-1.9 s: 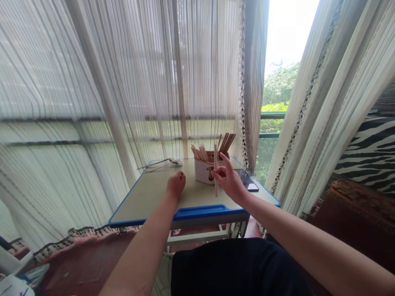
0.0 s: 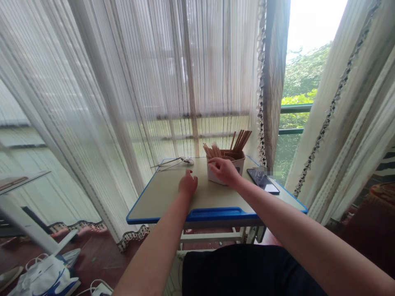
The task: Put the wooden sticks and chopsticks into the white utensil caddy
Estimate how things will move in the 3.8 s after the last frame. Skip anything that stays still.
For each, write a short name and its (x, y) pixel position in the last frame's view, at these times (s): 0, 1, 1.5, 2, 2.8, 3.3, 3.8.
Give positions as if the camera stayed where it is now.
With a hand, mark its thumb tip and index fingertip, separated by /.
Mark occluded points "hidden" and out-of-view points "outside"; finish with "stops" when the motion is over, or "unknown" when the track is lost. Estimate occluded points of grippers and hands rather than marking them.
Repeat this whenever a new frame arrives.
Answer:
perforated metal ladle: (177, 165) (177, 165) (180, 164) (183, 164) (186, 164) stops
left hand: (195, 176)/(192, 174) (169, 171)/(168, 172) (169, 172)/(169, 172) (174, 171)/(174, 171) (177, 172)/(177, 171) stops
right hand: (211, 166)/(210, 165) (184, 170)/(184, 169) (189, 164)/(187, 166) (190, 164)/(190, 165) (194, 162)/(193, 163) stops

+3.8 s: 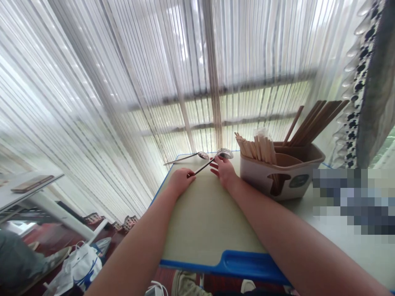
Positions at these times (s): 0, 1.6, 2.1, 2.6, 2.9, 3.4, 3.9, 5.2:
perforated metal ladle: (209, 163) hidden outside outside (368, 143) (363, 145) (358, 146) hidden
left hand: (195, 177)/(195, 175) (243, 197)/(234, 191) (240, 188)/(234, 179) (243, 188)/(236, 173) (243, 188)/(236, 177) (243, 188)/(234, 178) (243, 189)/(234, 183) (190, 163)/(177, 160)

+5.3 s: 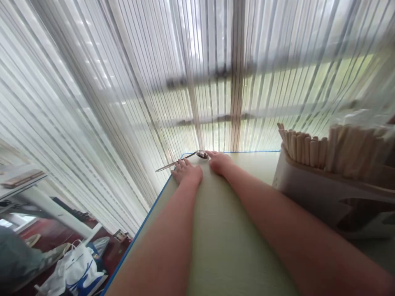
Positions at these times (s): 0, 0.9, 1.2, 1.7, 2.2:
right hand: (209, 160)/(205, 151) (198, 158)/(190, 156) (198, 158)/(190, 156) stops

